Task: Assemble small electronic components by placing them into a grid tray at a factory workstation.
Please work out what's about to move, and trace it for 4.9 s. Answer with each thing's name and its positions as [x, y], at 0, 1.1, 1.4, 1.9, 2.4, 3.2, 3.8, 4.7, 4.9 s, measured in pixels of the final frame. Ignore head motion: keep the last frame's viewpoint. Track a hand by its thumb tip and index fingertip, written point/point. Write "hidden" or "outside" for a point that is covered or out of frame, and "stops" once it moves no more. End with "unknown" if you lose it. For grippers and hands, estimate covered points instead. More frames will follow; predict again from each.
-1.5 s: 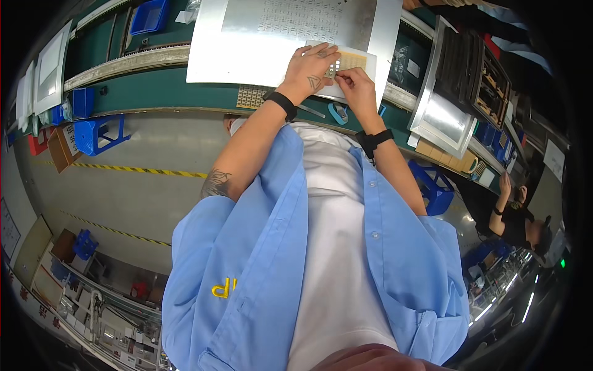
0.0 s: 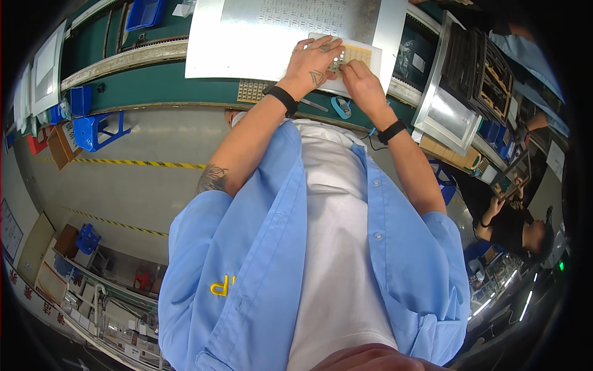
small electronic component: hidden [363, 14] [342, 72] [340, 72] [340, 72] [341, 73] hidden hidden hidden
small electronic component: hidden hidden hidden hidden hidden hidden hidden [367, 12] [368, 48]
right hand: [345, 78]/[342, 71] [364, 16]/[366, 12] [344, 74]/[346, 71] [343, 76]/[343, 70] [344, 76]/[343, 70] [344, 77]/[345, 72] [343, 82]/[344, 82] [369, 10]/[372, 8] [368, 50]/[366, 46]

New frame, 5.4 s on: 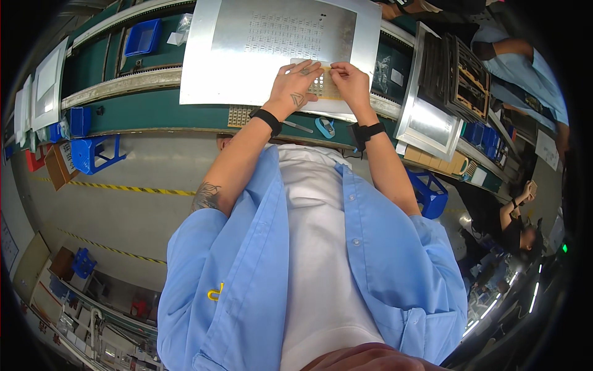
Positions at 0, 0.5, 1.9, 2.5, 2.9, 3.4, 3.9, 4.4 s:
small electronic component: hidden hidden [330, 21] [351, 61] [339, 87] [327, 90] [326, 92] [327, 72]
right hand: [335, 71]/[333, 66] [329, 72]/[329, 68] [331, 23]/[334, 18] [351, 61]/[351, 60] [342, 89]/[342, 85] [330, 94]/[330, 87] [331, 93]/[330, 89] [331, 76]/[330, 73]

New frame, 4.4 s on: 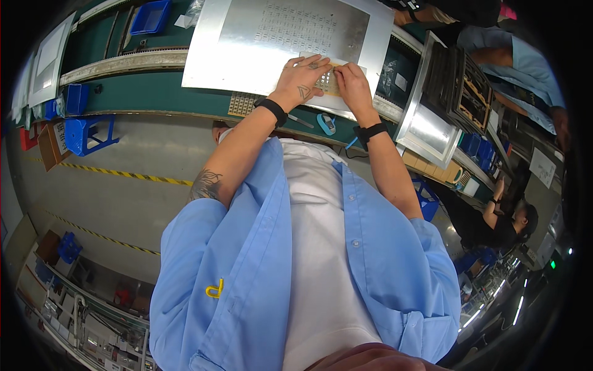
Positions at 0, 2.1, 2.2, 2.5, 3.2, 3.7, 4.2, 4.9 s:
small electronic component: hidden [352, 44] [353, 43] [352, 55] [333, 73] [331, 73] [336, 73] [341, 80]
right hand: [337, 73]/[337, 71] [353, 45]/[357, 43] [354, 44]/[358, 43] [351, 55]/[354, 53] [336, 77]/[336, 73] [334, 78]/[334, 74] [339, 79]/[340, 74] [340, 83]/[343, 78]

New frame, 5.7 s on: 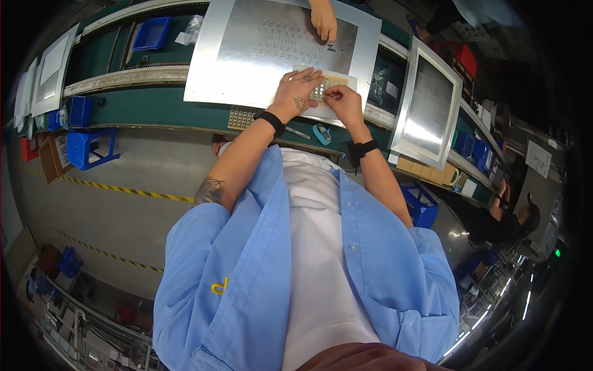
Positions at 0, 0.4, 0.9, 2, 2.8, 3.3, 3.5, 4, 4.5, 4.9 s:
left hand: [313, 104]/[322, 80] [321, 102]/[325, 84] [325, 96]/[328, 96] [312, 108]/[316, 80] unknown

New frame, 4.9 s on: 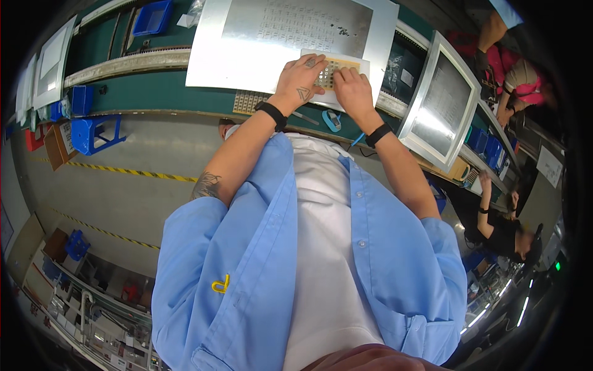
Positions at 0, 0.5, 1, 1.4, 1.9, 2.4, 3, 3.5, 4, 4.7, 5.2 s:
small electronic component: hidden [352, 36] [350, 67] [328, 81] [327, 95] [336, 88] [340, 79] [332, 76] hidden hidden hidden
small electronic component: hidden hidden hidden hidden hidden hidden hidden hidden hidden [344, 36] [335, 82]
left hand: [321, 92]/[326, 64] [318, 94]/[323, 66] [324, 89]/[327, 71] [324, 83]/[331, 85] [321, 90]/[328, 96] [321, 94]/[321, 81] [315, 90]/[323, 70] unknown
right hand: [339, 83]/[336, 73] [354, 39]/[356, 34] [351, 71]/[351, 65] [332, 84]/[334, 76] [330, 101]/[332, 95] [337, 93]/[338, 87] [340, 83]/[341, 82] [335, 80]/[337, 77] [333, 86]/[331, 81] [344, 38]/[349, 35] [336, 84]/[337, 80]

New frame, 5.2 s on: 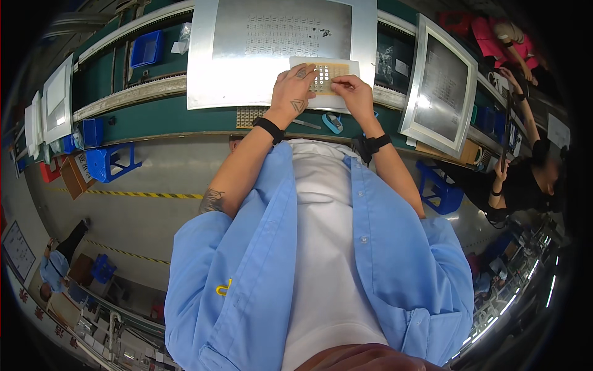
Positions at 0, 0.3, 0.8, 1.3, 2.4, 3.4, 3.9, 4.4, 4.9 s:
small electronic component: hidden hidden hidden hidden hidden [324, 33] [349, 47] [348, 70] [338, 81]
right hand: [332, 84]/[333, 80] [328, 87]/[329, 82] [328, 86]/[328, 82] [330, 84]/[331, 79] [328, 86]/[327, 82] [323, 36]/[326, 27] [347, 45]/[347, 44] [350, 73]/[348, 68] [337, 84]/[338, 75]

